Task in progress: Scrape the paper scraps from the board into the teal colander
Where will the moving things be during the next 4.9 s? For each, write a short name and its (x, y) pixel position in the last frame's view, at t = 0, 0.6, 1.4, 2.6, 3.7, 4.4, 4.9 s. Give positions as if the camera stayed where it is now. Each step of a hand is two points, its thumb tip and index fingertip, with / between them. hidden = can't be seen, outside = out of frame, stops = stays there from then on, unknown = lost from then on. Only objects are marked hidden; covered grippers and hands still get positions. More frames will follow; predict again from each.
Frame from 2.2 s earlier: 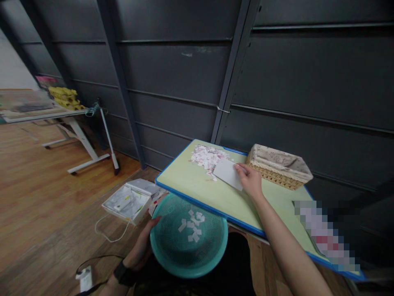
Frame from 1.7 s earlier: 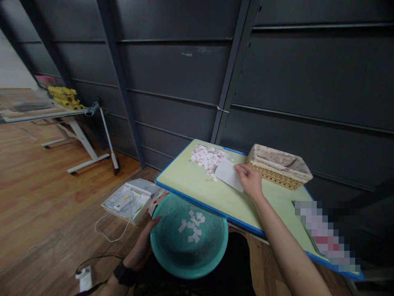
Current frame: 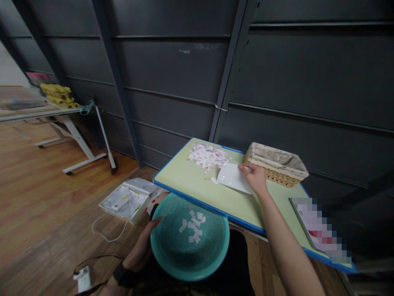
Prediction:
left hand: (163, 218)/(166, 212) (165, 218)/(172, 216) (165, 219)/(172, 217) (165, 217)/(166, 213) (165, 217)/(165, 214) (164, 218)/(170, 215) (165, 218)/(171, 216)
right hand: (241, 165)/(239, 167) (239, 165)/(237, 167) (236, 166)/(234, 168) (237, 167)/(235, 169) (237, 167)/(235, 169) (237, 171)/(235, 174) (234, 171)/(232, 174)

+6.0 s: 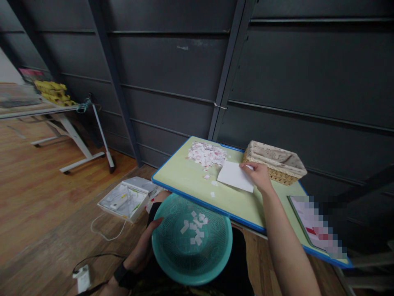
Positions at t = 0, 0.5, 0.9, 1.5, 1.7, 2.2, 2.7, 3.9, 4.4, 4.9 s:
white scraper card: (235, 176) (226, 174) (226, 176) (224, 175) (223, 177) (222, 179) (218, 185) (234, 186) (224, 190) (214, 191)
small bunch of paper scraps: (211, 185) (211, 187) (211, 188) (211, 188) (210, 188) (209, 189) (202, 195) (211, 190) (210, 189) (205, 193)
left hand: (164, 218)/(168, 216) (163, 218)/(169, 215) (164, 218)/(171, 217) (162, 216)/(166, 213) (163, 216)/(169, 213) (164, 217)/(170, 213) (165, 217)/(171, 215) (165, 219)/(171, 215) (165, 217)/(166, 210) (167, 217)/(164, 207)
right hand: (240, 165)/(238, 168) (233, 164)/(231, 166) (233, 166)/(231, 168) (230, 166)/(229, 168) (229, 167)/(228, 168) (226, 169)/(226, 170) (222, 175)/(221, 176) (242, 178)/(243, 180) (235, 194)/(234, 192) (226, 196)/(225, 194)

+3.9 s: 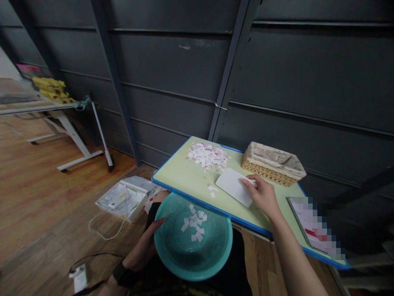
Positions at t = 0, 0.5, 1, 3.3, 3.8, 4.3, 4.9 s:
white scraper card: (235, 187) (224, 191) (215, 192) (218, 174) (218, 182) (215, 183) (237, 177)
left hand: (165, 218)/(171, 215) (165, 217)/(165, 210) (166, 217)/(163, 207) (165, 218)/(163, 210) (165, 219)/(165, 213) (166, 219)/(164, 215) (166, 220)/(168, 217)
right hand: (242, 179)/(243, 180) (235, 194)/(234, 192) (226, 196)/(225, 194) (228, 180)/(226, 177) (229, 187)/(225, 184) (225, 192)/(220, 188) (246, 181)/(246, 179)

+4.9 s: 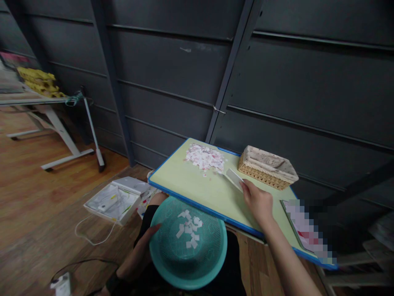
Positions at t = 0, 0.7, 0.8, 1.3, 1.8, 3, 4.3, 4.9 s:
white scraper card: (234, 180) (232, 185) (234, 185) (234, 188) (239, 192) (213, 191) (215, 183) (219, 195)
small bunch of paper scraps: (220, 173) (216, 180) (219, 185) (219, 185) (222, 190) hidden (207, 191) (208, 192)
right hand: (243, 184)/(242, 182) (242, 187)/(238, 185) (245, 186)/(242, 185) (243, 191)/(239, 189) (249, 190)/(246, 189) (221, 200)/(218, 196) (222, 184)/(220, 184) (231, 199)/(227, 196)

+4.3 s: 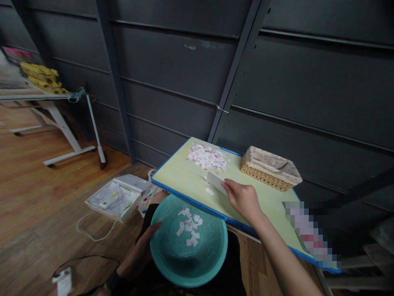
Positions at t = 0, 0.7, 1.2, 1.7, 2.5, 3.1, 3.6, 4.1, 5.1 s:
white scraper card: (218, 183) (222, 195) (224, 197) (220, 196) (223, 192) (227, 194) (228, 192) (225, 196) (194, 191)
small bunch of paper scraps: (209, 191) (210, 192) (209, 195) (206, 198) (188, 210) hidden hidden hidden hidden
right hand: (224, 184)/(223, 184) (234, 199)/(229, 196) (235, 203)/(231, 200) (232, 206)/(227, 201) (233, 198)/(229, 195) (239, 195)/(235, 194) (238, 195)/(236, 192) (237, 204)/(233, 200) (203, 204)/(196, 197)

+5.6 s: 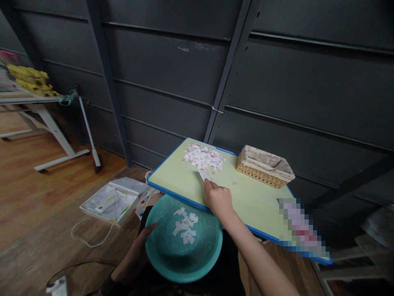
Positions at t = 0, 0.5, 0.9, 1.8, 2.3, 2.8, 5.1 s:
white scraper card: (205, 176) (232, 170) (233, 171) (229, 169) (231, 171) (233, 173) (240, 182)
right hand: (209, 188)/(205, 182) (240, 167)/(238, 169) (240, 168)/(238, 169) (236, 166)/(233, 167) (238, 167)/(235, 169) (239, 167)/(237, 168) (243, 173)/(241, 175)

